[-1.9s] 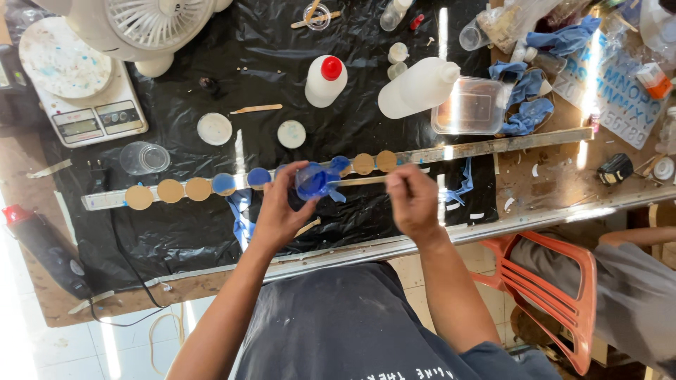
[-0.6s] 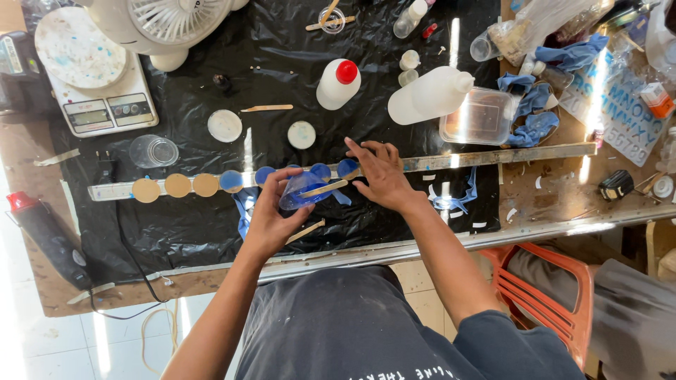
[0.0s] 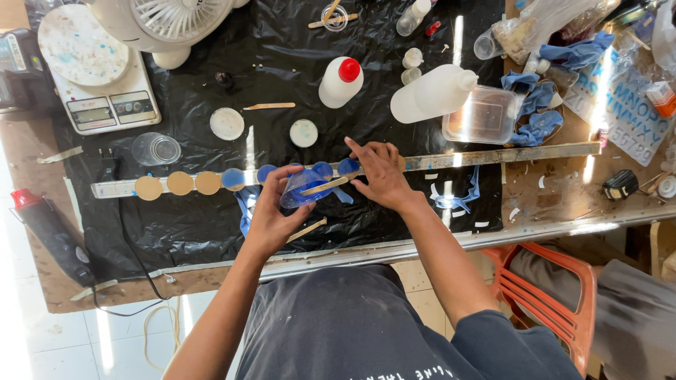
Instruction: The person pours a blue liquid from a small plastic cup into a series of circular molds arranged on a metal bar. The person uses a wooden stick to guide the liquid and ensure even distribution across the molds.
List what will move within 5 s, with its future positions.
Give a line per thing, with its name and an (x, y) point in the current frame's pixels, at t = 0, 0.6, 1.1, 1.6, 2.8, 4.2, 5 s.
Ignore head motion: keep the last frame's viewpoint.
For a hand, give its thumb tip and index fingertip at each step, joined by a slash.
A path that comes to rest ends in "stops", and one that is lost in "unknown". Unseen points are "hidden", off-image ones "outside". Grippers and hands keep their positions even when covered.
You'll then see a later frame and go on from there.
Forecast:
small clear plastic cup of blue liquid: (303, 189) (311, 192) (363, 202) (375, 185) (359, 171) (368, 174) (354, 172)
wooden stirring stick with blue-coated tip: (325, 187) (333, 188) (378, 200) (403, 179) (393, 159) (396, 164) (396, 157)
left hand: (311, 204)/(297, 167) (319, 208)/(303, 169) (362, 217)/(359, 181) (374, 204)/(370, 168) (358, 188)/(350, 155) (363, 188)/(361, 156) (351, 189)/(344, 157)
right hand: (355, 179)/(347, 143) (382, 179)/(397, 146) (390, 201)/(386, 181) (419, 166)/(411, 171) (412, 152)/(404, 151) (408, 158)/(402, 157) (418, 147)/(409, 149)

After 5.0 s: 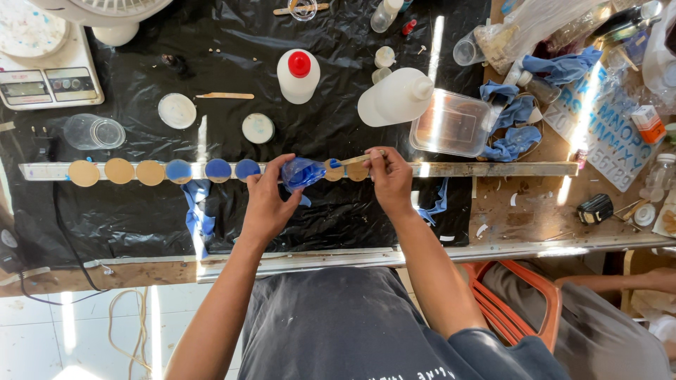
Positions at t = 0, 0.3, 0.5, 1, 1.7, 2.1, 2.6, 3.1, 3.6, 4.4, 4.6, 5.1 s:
wooden stirring stick with blue-coated tip: (352, 160) (348, 160) (347, 161) (347, 161) (347, 160) (347, 160) (347, 163) (350, 164) (352, 168) (348, 179) (361, 171) (359, 166)
left hand: (298, 191)/(291, 156) (301, 191)/(293, 155) (303, 192)/(293, 155) (302, 192)/(293, 155) (300, 193)/(290, 155) (300, 193)/(290, 156) (301, 195)/(293, 156) (301, 186)/(299, 146) (297, 198)/(295, 156) (305, 194)/(306, 159) (300, 189)/(298, 152) (301, 187)/(298, 148)
right hand: (375, 151)/(366, 153) (368, 155)/(360, 153) (365, 156)/(358, 155) (365, 156)/(357, 154) (363, 154)/(355, 153) (362, 154)/(354, 153) (362, 158)/(355, 156) (366, 158)/(358, 157) (377, 165)/(368, 164) (372, 172)/(362, 174) (386, 168)/(377, 168) (380, 164)/(373, 163)

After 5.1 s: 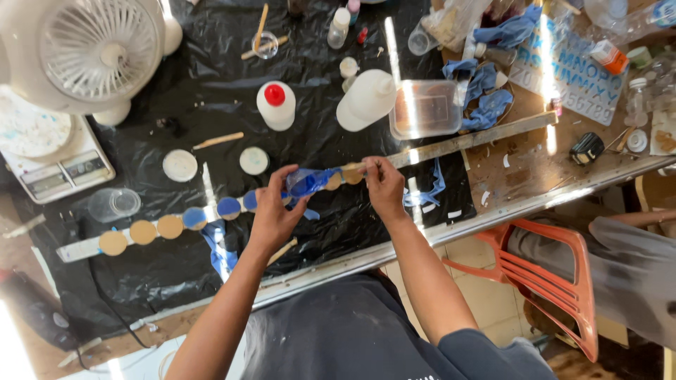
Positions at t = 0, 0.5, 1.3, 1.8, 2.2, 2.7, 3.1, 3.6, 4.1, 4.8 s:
wooden stirring stick with blue-coated tip: (352, 168) (351, 167) (352, 173) (346, 182) (339, 182) (353, 171) (346, 173) (349, 172) (355, 171) (355, 170)
left hand: (305, 199)/(293, 165) (306, 203)/(294, 170) (305, 202)/(293, 169) (307, 204)/(298, 170) (313, 202)/(307, 171) (302, 204)/(292, 173) stops
right hand: (371, 161)/(364, 162) (370, 159)/(363, 160) (369, 164)/(361, 167) (370, 170)/(361, 173) (358, 170)/(349, 174) (373, 161)/(364, 165) (361, 165)/(354, 167) (366, 165)/(359, 166) (373, 163)/(366, 165) (376, 162)/(369, 164)

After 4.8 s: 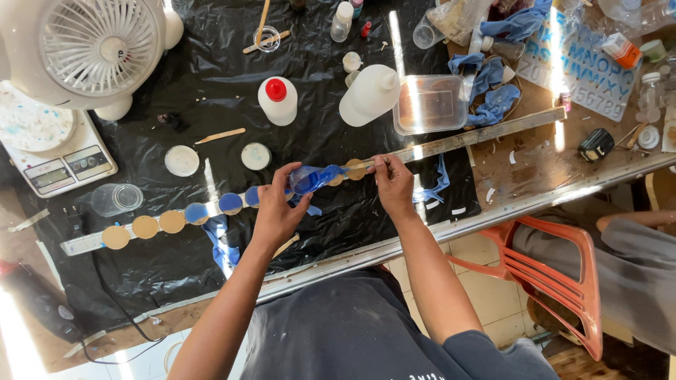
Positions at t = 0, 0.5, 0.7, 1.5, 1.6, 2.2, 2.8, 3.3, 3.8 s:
small clear plastic cup of blue liquid: (308, 178) (307, 180) (308, 180) (307, 179) (308, 179) (309, 179) (320, 183) (345, 182) (337, 171)
wooden stirring stick with blue-coated tip: (358, 166) (359, 167) (358, 169) (357, 169) (358, 168) (360, 169) (384, 172) (370, 174) (379, 157)
left hand: (307, 198)/(296, 166) (306, 197)/(294, 165) (307, 196)/(295, 164) (307, 196)/(295, 164) (307, 197)/(295, 164) (309, 197)/(296, 164) (319, 200)/(309, 166) (343, 199)/(337, 167) (335, 188)/(327, 157)
right hand: (379, 158)/(372, 160) (380, 158)/(373, 161) (376, 160)/(370, 162) (374, 161)/(366, 162) (377, 161)/(369, 162) (379, 161)/(372, 162) (413, 165)/(401, 166) (388, 162)/(379, 166) (402, 143)/(393, 148)

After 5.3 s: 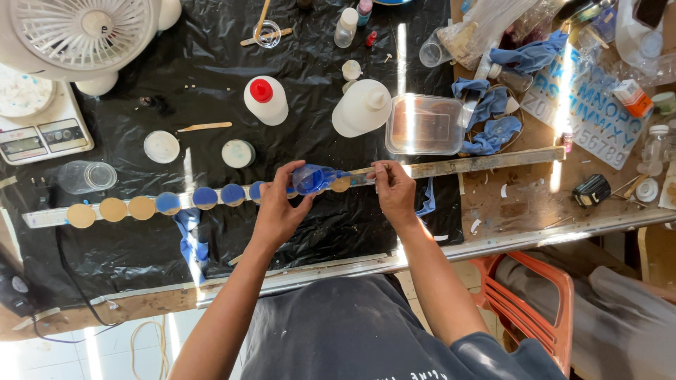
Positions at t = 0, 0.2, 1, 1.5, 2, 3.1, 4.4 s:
left hand: (311, 196)/(300, 162) (309, 195)/(299, 162) (313, 197)/(303, 161) (319, 201)/(316, 169) (309, 198)/(300, 166) (310, 198)/(300, 165) (319, 186)/(301, 159)
right hand: (379, 165)/(373, 166) (380, 163)/(372, 164) (392, 167)/(385, 169) (368, 166)/(359, 172) (384, 162)/(376, 166) (377, 165)/(369, 165) (368, 167)/(363, 169)

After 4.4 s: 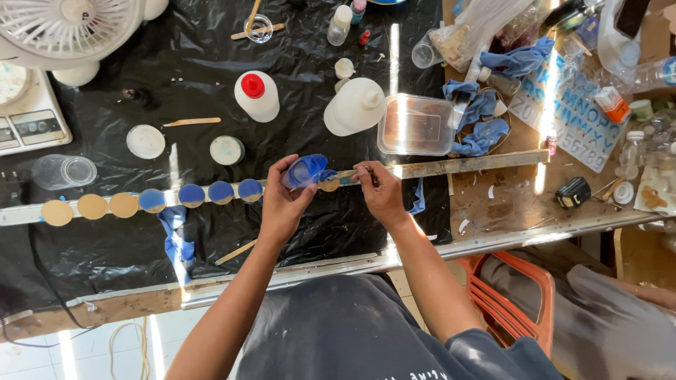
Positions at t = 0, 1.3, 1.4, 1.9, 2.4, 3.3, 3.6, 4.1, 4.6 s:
small clear plastic cup of blue liquid: (303, 172) (290, 181) (290, 181) (290, 181) (304, 185) (310, 181) (302, 180) stops
wooden stirring stick with blue-coated tip: (342, 174) (312, 173) (312, 173) (310, 173) (322, 180) (349, 177) stops
left hand: (310, 185)/(292, 157) (300, 198)/(283, 164) (300, 197)/(282, 163) (300, 197)/(281, 163) (308, 201)/(295, 165) (306, 197)/(300, 163) stops
right hand: (360, 167)/(355, 168) (330, 195)/(327, 171) (329, 191)/(325, 170) (330, 195)/(330, 170) (348, 187)/(342, 158) (369, 161)/(359, 169) (370, 158)/(362, 164) (363, 162)/(356, 164) (362, 164)/(354, 167)

